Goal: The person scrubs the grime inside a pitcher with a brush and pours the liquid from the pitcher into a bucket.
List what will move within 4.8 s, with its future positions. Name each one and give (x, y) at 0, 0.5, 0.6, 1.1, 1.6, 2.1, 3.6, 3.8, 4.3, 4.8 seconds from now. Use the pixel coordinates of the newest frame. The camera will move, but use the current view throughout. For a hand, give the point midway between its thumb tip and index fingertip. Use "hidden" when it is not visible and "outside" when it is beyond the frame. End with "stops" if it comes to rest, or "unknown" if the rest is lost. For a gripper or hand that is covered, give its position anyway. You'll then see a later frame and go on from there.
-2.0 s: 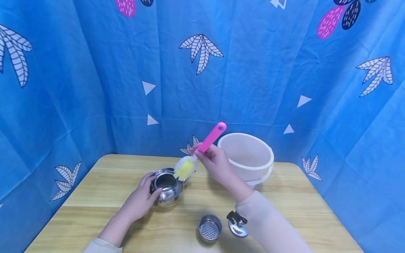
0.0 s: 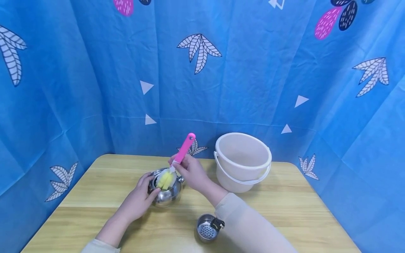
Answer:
pink-handled sponge brush: (177, 161) (176, 162) (176, 162) (174, 164) (172, 165) (169, 167) (156, 174) (156, 175) (155, 173) (155, 169)
right hand: (168, 163) (167, 164) (166, 165) (165, 165) (163, 167) (159, 169) (150, 179) (149, 180) (150, 179) (151, 175)

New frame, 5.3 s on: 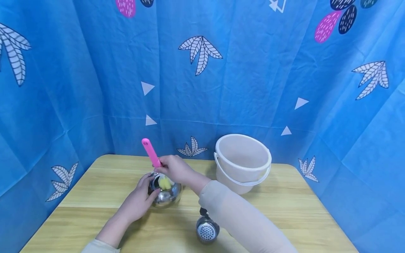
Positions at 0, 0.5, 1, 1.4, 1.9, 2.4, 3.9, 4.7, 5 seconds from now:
pink-handled sponge brush: (157, 164) (160, 161) (164, 158) (165, 158) (167, 158) (171, 160) (171, 164) (169, 168) (168, 168)
right hand: (151, 170) (153, 166) (156, 163) (157, 161) (158, 161) (162, 162) (162, 166) (160, 170) (159, 170)

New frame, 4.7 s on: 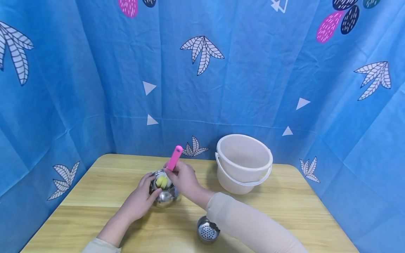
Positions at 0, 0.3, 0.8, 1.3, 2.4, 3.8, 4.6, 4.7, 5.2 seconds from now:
pink-handled sponge brush: (170, 167) (169, 168) (168, 170) (165, 173) (162, 172) (167, 160) (171, 158) stops
right hand: (162, 169) (160, 170) (159, 171) (158, 175) (156, 176) (160, 166) (162, 161) stops

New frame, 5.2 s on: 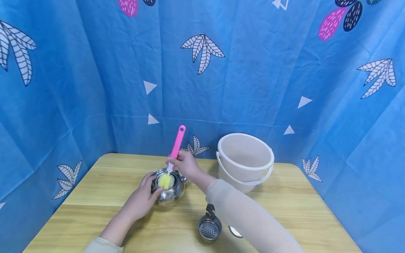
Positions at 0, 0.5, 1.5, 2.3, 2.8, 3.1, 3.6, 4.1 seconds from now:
pink-handled sponge brush: (173, 157) (174, 158) (175, 159) (174, 162) (173, 163) (171, 165) (169, 167) (166, 170)
right hand: (165, 160) (165, 160) (165, 160) (165, 162) (164, 164) (162, 166) (161, 168) (158, 174)

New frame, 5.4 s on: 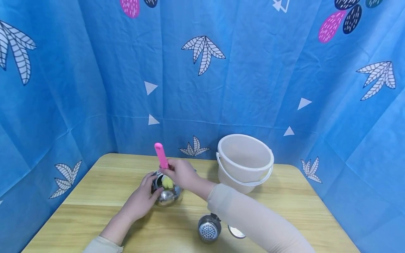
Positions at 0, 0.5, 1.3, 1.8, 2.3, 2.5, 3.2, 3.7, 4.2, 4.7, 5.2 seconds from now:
pink-handled sponge brush: (164, 166) (167, 161) (170, 158) (172, 158) (174, 158) (175, 158) (177, 156) (179, 154) (181, 153) stops
right hand: (157, 171) (159, 167) (162, 162) (163, 160) (165, 159) (166, 159) (169, 157) (170, 154) (172, 151) (174, 149) (175, 148)

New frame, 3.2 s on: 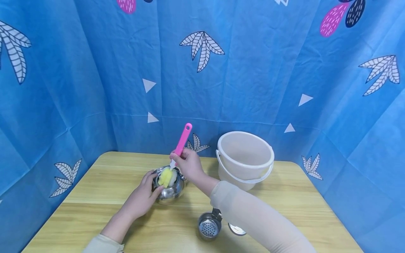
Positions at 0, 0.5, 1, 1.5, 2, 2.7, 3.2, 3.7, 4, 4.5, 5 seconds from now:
pink-handled sponge brush: (177, 155) (179, 153) (180, 151) (181, 150) (182, 150) (186, 150) (190, 150) (197, 151) (202, 153) (213, 154) (227, 159)
right hand: (168, 155) (170, 153) (171, 150) (173, 148) (174, 147) (177, 147) (181, 147) (189, 148) (195, 150) (205, 153) (218, 158)

